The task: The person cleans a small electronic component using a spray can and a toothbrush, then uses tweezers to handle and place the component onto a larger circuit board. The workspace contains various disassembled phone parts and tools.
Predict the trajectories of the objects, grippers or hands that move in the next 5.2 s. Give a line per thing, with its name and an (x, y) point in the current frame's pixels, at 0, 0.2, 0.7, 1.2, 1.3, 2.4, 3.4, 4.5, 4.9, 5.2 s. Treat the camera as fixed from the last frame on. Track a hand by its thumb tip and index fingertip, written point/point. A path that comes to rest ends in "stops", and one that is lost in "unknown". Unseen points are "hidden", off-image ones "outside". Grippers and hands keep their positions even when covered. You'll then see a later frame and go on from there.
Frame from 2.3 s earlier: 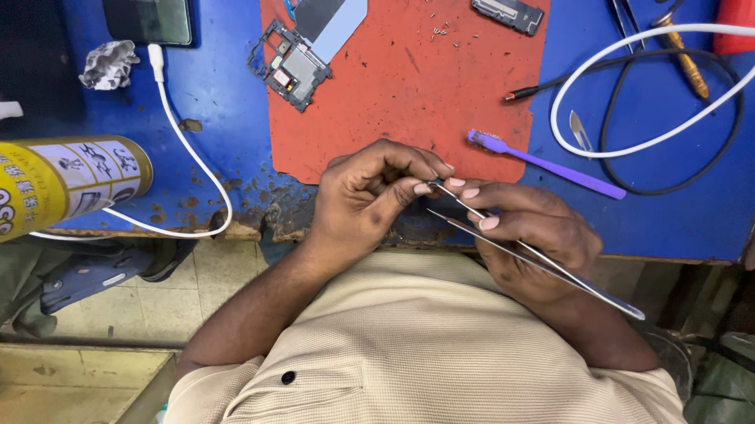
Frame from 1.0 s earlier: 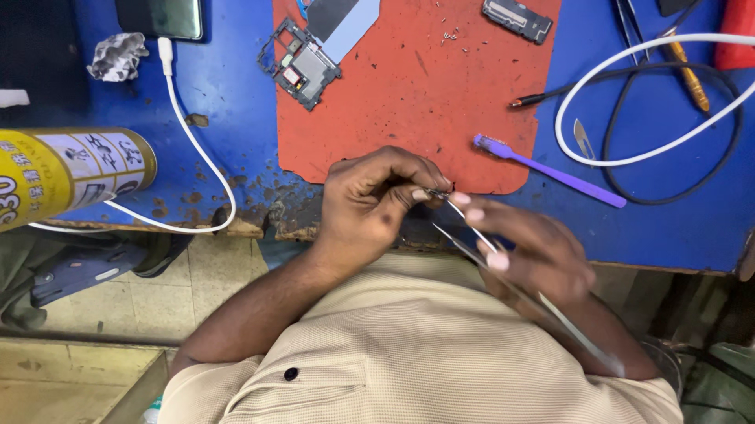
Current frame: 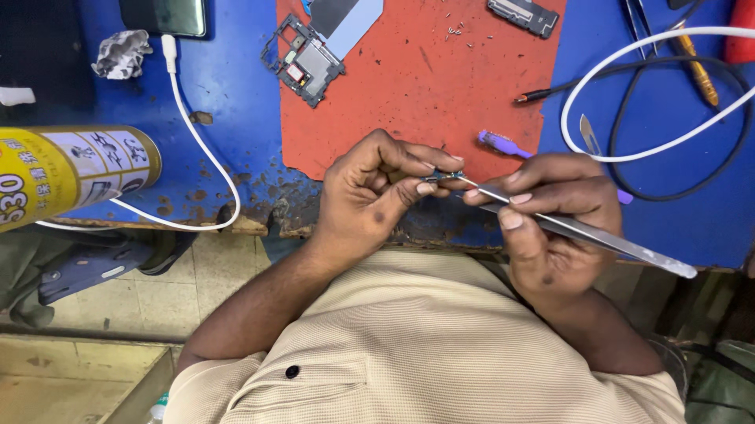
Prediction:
small blue circuit board: (444, 175) (444, 175) (439, 175) (416, 183) (400, 183) (380, 146) (385, 153) (444, 187) (443, 184) (447, 177)
silver tweezers: (578, 230) (577, 228) (577, 227) (478, 115) (455, 89) (454, 95) stops
left hand: (423, 178)/(418, 172) (423, 178)/(419, 172) (419, 174)/(414, 170) (402, 184)/(399, 175) (389, 186)/(390, 176) (373, 149)/(372, 142) (370, 151)/(375, 142) (432, 183)/(438, 174) (436, 184)/(440, 175) (439, 183)/(443, 169)
right hand: (513, 211)/(531, 198) (508, 204)/(525, 188) (512, 205)/(541, 190) (505, 130)/(529, 92) (488, 131)/(475, 86) unknown

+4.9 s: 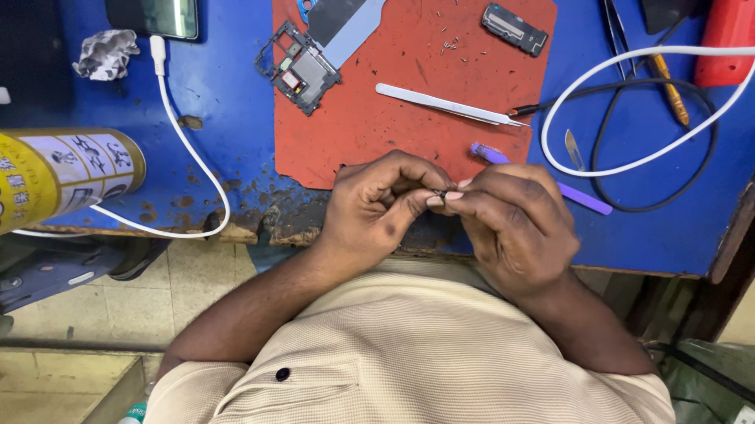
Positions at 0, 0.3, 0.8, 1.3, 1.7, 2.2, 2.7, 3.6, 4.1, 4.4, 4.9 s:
small blue circuit board: (440, 194) (443, 187) (449, 195) (453, 204) (450, 194) (449, 193) (444, 195) (449, 187) (450, 179) (447, 177) (442, 172)
thin wire pick: hidden (447, 184) (455, 190) (458, 207) (489, 196) (471, 197) hidden hidden hidden hidden hidden
left hand: (433, 193)/(437, 185) (436, 192)/(440, 179) (440, 196)/(444, 185) (442, 202)/(446, 195) (427, 198)/(428, 191) (424, 193)/(425, 186) (426, 195)/(427, 189) (425, 194)/(423, 189) (435, 187)/(425, 190) (433, 187)/(423, 193) (431, 187)/(427, 186)
right hand: (445, 199)/(457, 191) (451, 190)/(461, 180) (468, 192)/(473, 183) (478, 209)/(480, 196) (495, 192)/(510, 183) (473, 198)/(485, 187) (462, 198)/(477, 191) (452, 192)/(466, 189) (445, 190)/(467, 185) (446, 192)/(464, 186) (449, 184)/(463, 180)

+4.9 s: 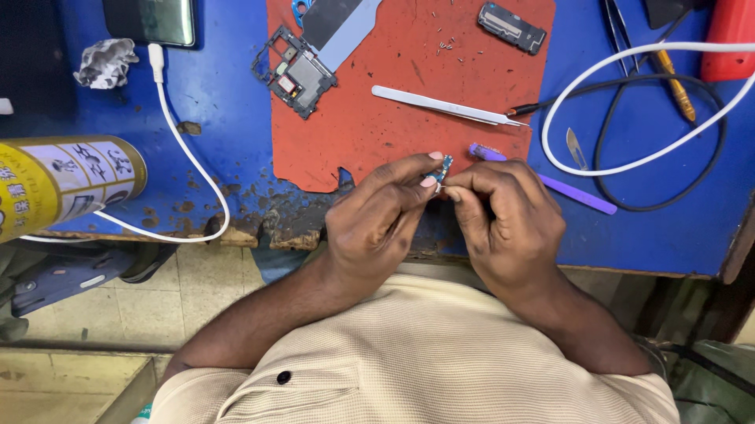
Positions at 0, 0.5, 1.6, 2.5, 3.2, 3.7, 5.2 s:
small blue circuit board: (440, 172) (439, 172) (423, 194) (424, 199) (419, 199) stops
left hand: (429, 188)/(424, 187) (426, 187)/(424, 186) (412, 188)/(417, 184) stops
right hand: (447, 184)/(461, 180) (443, 193)/(456, 187) (430, 200)/(445, 188) (440, 203)/(445, 193) (426, 199)/(439, 191) stops

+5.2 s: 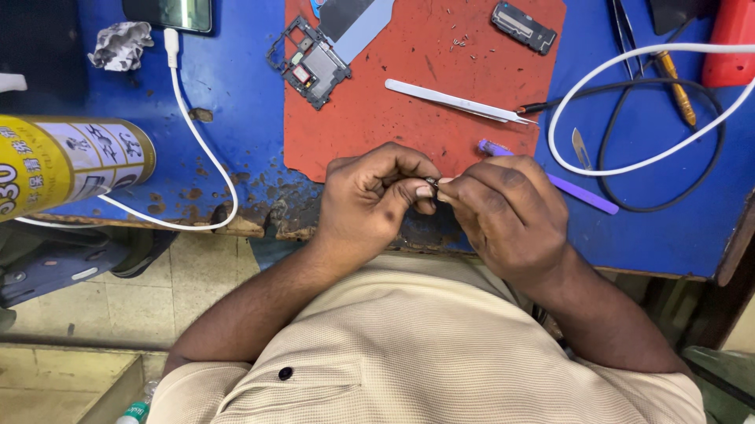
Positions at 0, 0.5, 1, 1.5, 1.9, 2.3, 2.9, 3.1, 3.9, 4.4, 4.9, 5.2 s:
small blue circuit board: (432, 186) (429, 186) (440, 191) (436, 184) (434, 181) (430, 184) (430, 186) (441, 186) (426, 174) (417, 165) stops
thin wire pick: hidden hidden (455, 193) (463, 195) (453, 190) (436, 188) hidden hidden hidden (491, 186) (473, 185) (464, 178)
left hand: (423, 178)/(431, 176) (422, 178)/(430, 178) (426, 182)/(435, 182) (418, 186)/(419, 173) (417, 183)/(419, 171) (418, 184)/(419, 171) (422, 182)/(430, 176) (428, 184)/(435, 176) (438, 196)/(449, 185) (404, 182)/(396, 140) (408, 170)/(393, 153) (405, 168)/(386, 154)
right hand: (436, 189)/(452, 180) (440, 192)/(451, 182) (473, 205)/(474, 188) (466, 195)/(483, 185) (455, 195)/(472, 182) (441, 195)/(460, 183) (440, 190)/(451, 180) (463, 192)/(461, 176) (489, 215)/(474, 182) (499, 181)/(511, 178) (476, 185)/(492, 179) (469, 176)/(481, 170)

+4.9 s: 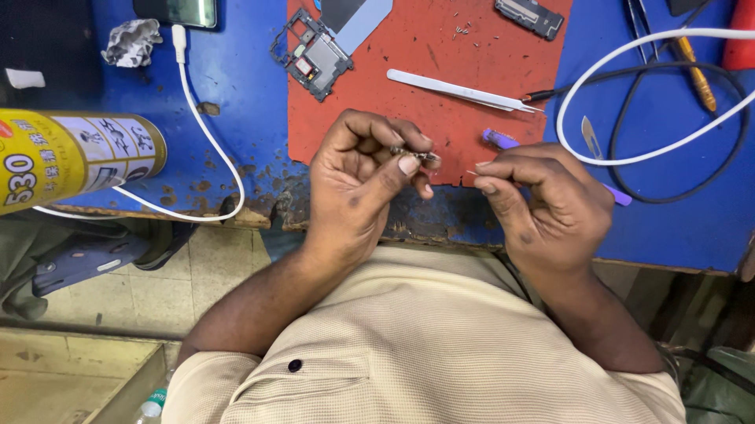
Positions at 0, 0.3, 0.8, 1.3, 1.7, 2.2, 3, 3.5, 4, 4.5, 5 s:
small blue circuit board: (414, 154) (413, 151) (413, 160) (416, 164) (420, 171) (420, 151) (405, 145) (403, 148) (409, 153) (411, 155) (418, 156)
thin wire pick: (473, 173) (464, 167) (449, 166) (442, 168) (442, 169) (451, 170) (466, 173) stops
scalpel blade: (591, 138) (591, 138) (591, 138) (591, 138) (591, 138) (591, 138) (591, 138) (591, 138) (574, 147) (575, 154) (579, 156)
left hand: (407, 158)/(392, 141) (405, 157)/(386, 143) (413, 162)/(398, 137) (417, 169)/(404, 145) (424, 176)/(411, 152) (418, 153)/(415, 134) (399, 165)/(399, 120) (405, 170)/(398, 122) (416, 172)/(402, 129) (420, 173)/(406, 132) (423, 174)/(415, 131)
right hand: (476, 173)/(492, 167) (469, 164)/(481, 157) (463, 165)/(466, 157) (450, 169)/(461, 161) (454, 166)/(463, 158) (475, 191)/(476, 165) (589, 161)/(604, 141) (588, 167)/(604, 149) (586, 164)/(610, 137) (584, 175)/(605, 158) (583, 172)/(604, 155)

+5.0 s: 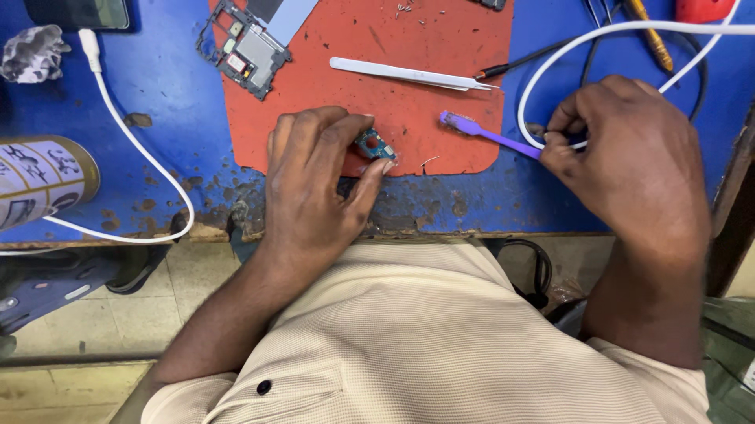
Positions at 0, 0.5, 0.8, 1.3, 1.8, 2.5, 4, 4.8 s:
small blue circuit board: (375, 146) (403, 146) (407, 144) stops
scalpel blade: (538, 130) (482, 137) (446, 142) (430, 126) (432, 122) (434, 116) (428, 117) (436, 113)
left hand: (384, 164)/(367, 120) (412, 166)/(396, 119) (415, 163)/(402, 120) stops
right hand: (549, 145)/(568, 125) (590, 128)/(590, 106) (464, 161)/(461, 145) (445, 158)/(445, 141) (440, 154)/(441, 137) (441, 153)/(443, 136) (434, 155)/(437, 136) (449, 150)/(450, 133)

